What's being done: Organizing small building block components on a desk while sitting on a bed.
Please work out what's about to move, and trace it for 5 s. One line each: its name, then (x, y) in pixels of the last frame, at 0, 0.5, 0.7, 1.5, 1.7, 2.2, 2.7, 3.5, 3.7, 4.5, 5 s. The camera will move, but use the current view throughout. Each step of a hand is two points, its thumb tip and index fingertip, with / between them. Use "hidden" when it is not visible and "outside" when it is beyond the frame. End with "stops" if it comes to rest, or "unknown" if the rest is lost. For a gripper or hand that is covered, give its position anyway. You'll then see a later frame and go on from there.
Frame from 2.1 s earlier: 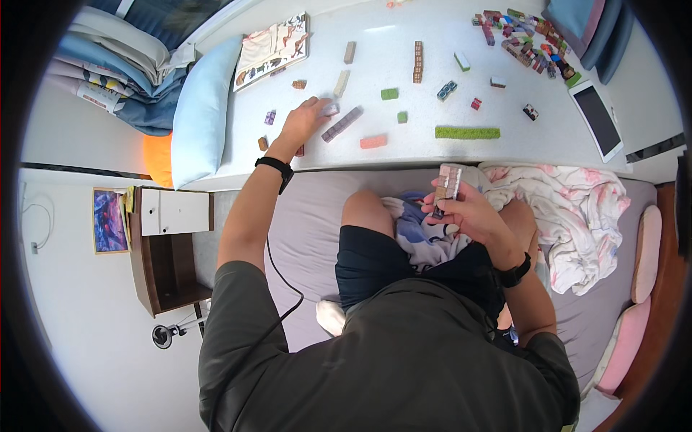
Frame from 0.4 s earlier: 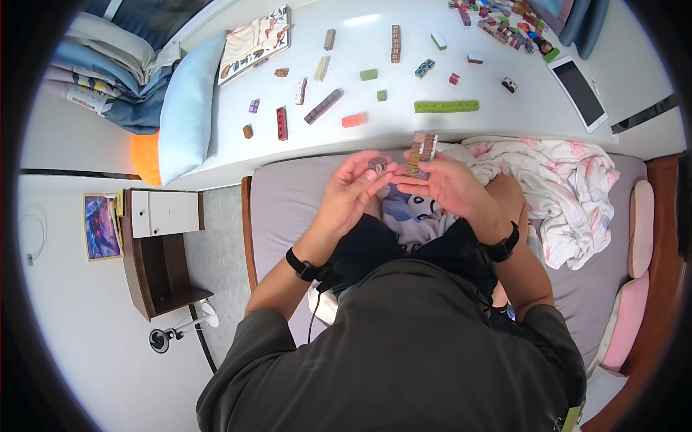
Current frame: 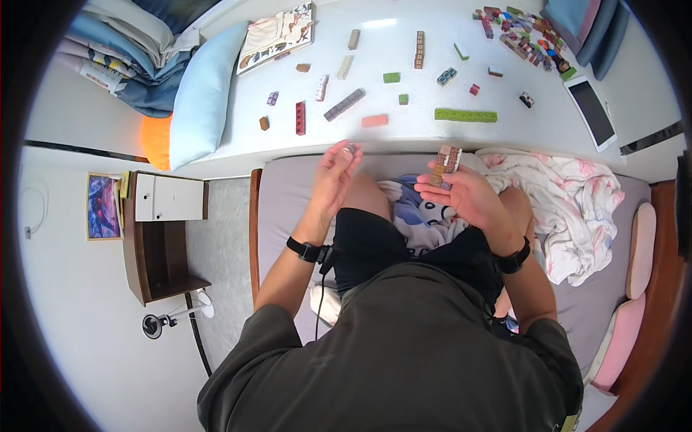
small purple cube: (349, 151) (322, 144) (313, 138) (338, 119) stops
small purple cube: hidden hidden hidden hidden hidden (429, 177) (329, 141) (339, 128) stops
brown and white block cluster: (446, 163) (445, 166) (445, 165) (446, 163) (443, 163) (442, 159) (450, 160) (454, 160) (454, 160) (415, 155) (389, 173)
left hand: (345, 152)/(350, 142) (322, 145)/(319, 135) (317, 137)/(314, 130) (344, 117)/(331, 112) (357, 125)/(341, 112) (426, 186)/(428, 171) (342, 139)/(333, 135) (343, 136)/(342, 126) (341, 131)/(338, 119) (416, 185)/(410, 128) (391, 171)/(390, 141)
right hand: (446, 174)/(431, 164) (446, 177)/(432, 168) (446, 176)/(432, 168) (449, 167)/(431, 165) (450, 157)/(429, 164) (440, 156)/(425, 161) (452, 155)/(436, 165) (455, 157)/(441, 166) (456, 157)/(441, 166) (419, 163)/(398, 149) (420, 162)/(417, 161)

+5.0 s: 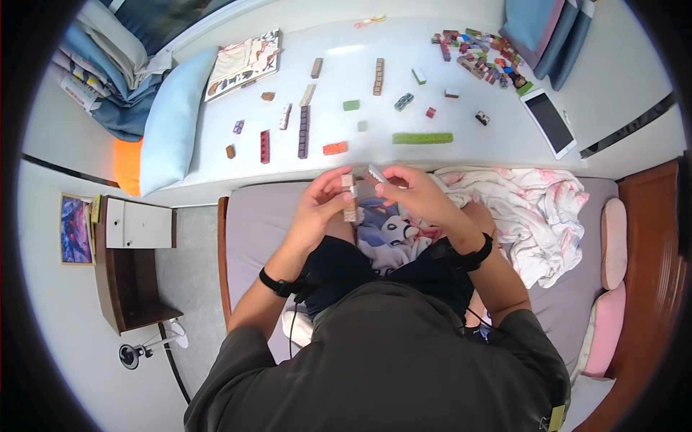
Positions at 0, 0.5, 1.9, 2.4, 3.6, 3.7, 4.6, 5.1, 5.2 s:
brown and white block cluster: (349, 198) (326, 205) (340, 192) (323, 189) (347, 207) (348, 205) (321, 205) stops
white-topped brown block strip: (377, 175) (470, 107) (462, 95) stops
short brown block piece: hidden hidden hidden hidden hidden hidden (342, 192) (342, 177) (345, 127)
left hand: (351, 196)/(349, 167) (326, 209)/(324, 190) (340, 202)/(327, 174) (334, 201)/(321, 163) (347, 220)/(349, 183) (346, 219)/(352, 184) (339, 201)/(335, 185) (336, 206)/(332, 184) (327, 206)/(322, 183)
right hand: (378, 186)/(376, 185) (472, 115)/(475, 105) (354, 215)/(348, 183) (367, 198)/(354, 179) (359, 209)/(348, 187) (360, 208)/(350, 187) (349, 202)/(343, 183) (351, 183)/(347, 174) (355, 130)/(351, 126)

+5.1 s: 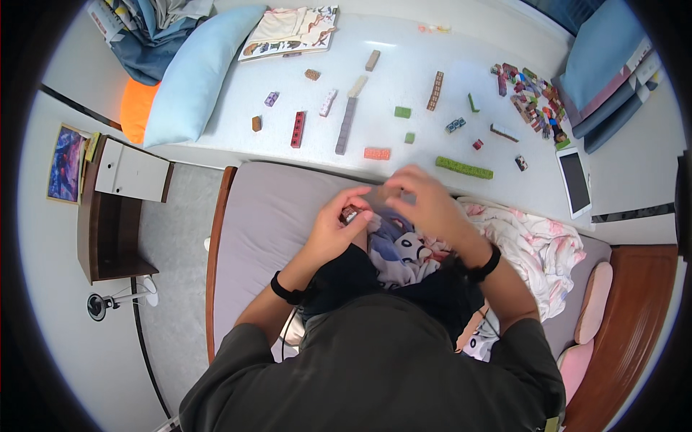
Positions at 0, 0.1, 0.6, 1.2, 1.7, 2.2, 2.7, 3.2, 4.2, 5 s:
brown and white block cluster: (349, 214) (350, 210) (322, 177) (363, 205) (384, 227) (383, 206) (379, 200) (376, 155) (331, 147) (277, 142)
short brown block piece: (387, 192) (400, 138) (406, 75) stops
white-topped brown cube: hidden hidden hidden (375, 199) (516, 151) (522, 139) stops
left hand: (369, 218)/(370, 194) (357, 215)/(358, 190) (316, 179)/(322, 160) (346, 191)/(369, 194) (378, 227)/(392, 213) (376, 210)/(389, 194) (370, 201)/(383, 193) (374, 161)/(378, 147) (347, 148)/(343, 135) (272, 152)/(261, 143)
right hand: (393, 200)/(391, 190) (407, 144)/(404, 139) (410, 78)/(405, 75) (381, 212)/(367, 193) (509, 155)/(510, 144) (516, 142)/(518, 133) (513, 143)/(516, 129) (533, 167)/(537, 156) (537, 172)/(539, 163) (538, 173)/(539, 164)

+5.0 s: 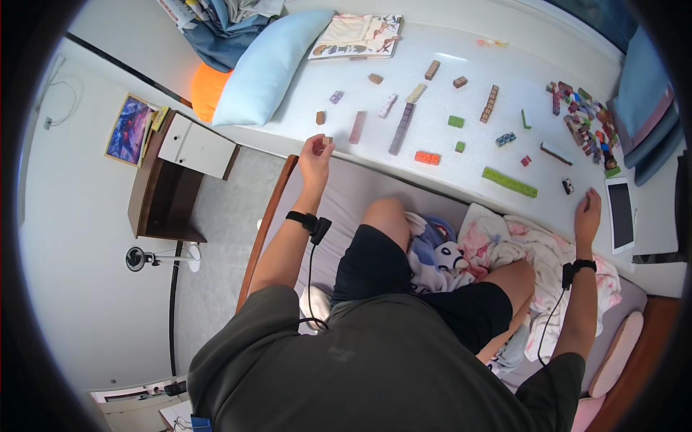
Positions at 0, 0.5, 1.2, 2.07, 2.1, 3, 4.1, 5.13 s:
brown and white block cluster: (338, 136) (316, 133) (318, 130) (315, 125) (318, 124) hidden (333, 119) (333, 119)
green and white block strip: (612, 172) (612, 172) (612, 172) (612, 172) (612, 172) (612, 172) (627, 156) (517, 153)
left hand: (332, 144)/(323, 136) (321, 133)/(312, 129) (322, 132)/(310, 124) (325, 123)/(313, 125) (325, 124)/(314, 127) (494, 84)/(493, 61) (619, 171)/(627, 146) (444, 171)/(456, 184)

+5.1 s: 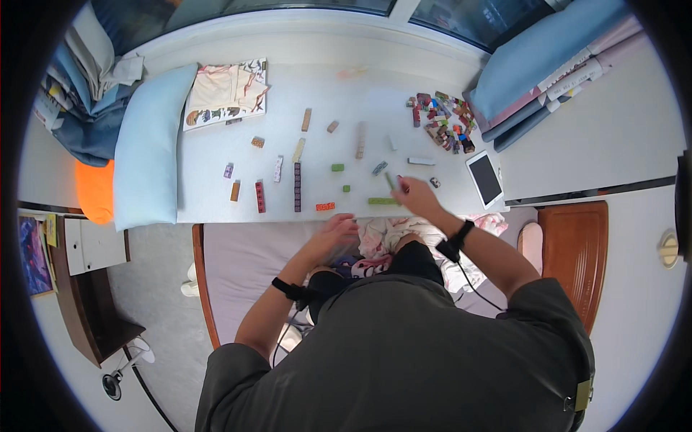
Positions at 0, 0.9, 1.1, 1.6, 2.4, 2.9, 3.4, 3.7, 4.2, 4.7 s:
green and white block strip: (391, 184) (388, 135) (388, 135) (382, 123) stops
long tan wood-pattern block strip: hidden hidden hidden hidden (424, 140) (438, 161) (425, 199) (430, 211) (426, 228) (430, 227)
left hand: (346, 223)/(353, 220) (331, 219)/(326, 217) (365, 169)/(356, 167) (380, 136)/(368, 140) (426, 139)/(423, 140) (433, 156)/(434, 160) (427, 207)/(426, 194) (428, 224)/(430, 203) (423, 236)/(426, 223) (423, 240)/(425, 222)
right hand: (391, 195)/(400, 192) (415, 156)/(417, 155) (447, 183)/(447, 179) (453, 192)/(454, 178) (453, 194)/(454, 179) (442, 167)/(441, 152) (434, 206)/(433, 192) (441, 220)/(437, 205) (439, 236)/(432, 224) (433, 236)/(429, 222)

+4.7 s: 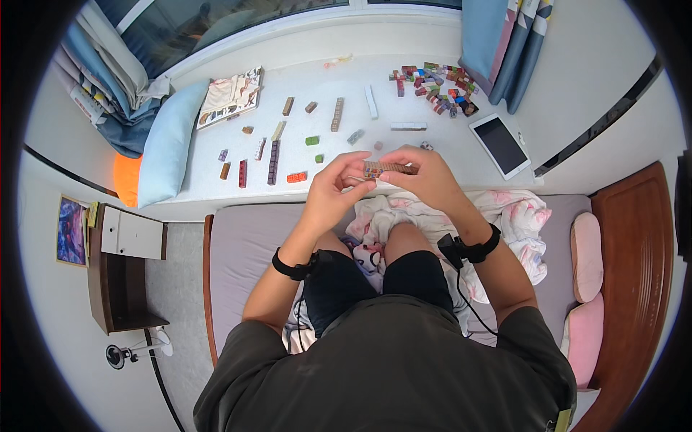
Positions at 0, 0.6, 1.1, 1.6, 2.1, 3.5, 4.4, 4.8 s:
long tan wood-pattern block strip: (385, 168) (370, 183) (288, 108) (292, 106) (289, 109) (292, 108) stops
short tan block strip: (288, 106) (288, 106) (288, 106) (288, 106) (288, 106) (288, 106) (309, 82) (310, 81)
left hand: (371, 182)/(370, 158) (365, 192)/(364, 175) (283, 107)/(288, 109) (288, 100)/(285, 101) (288, 109)/(282, 114) (282, 112)/(276, 114) (295, 107)/(285, 113) (296, 102)/(289, 107)
right hand: (383, 175)/(382, 162) (376, 186)/(372, 176) (470, 160)/(469, 154) (470, 169)/(470, 162) stops

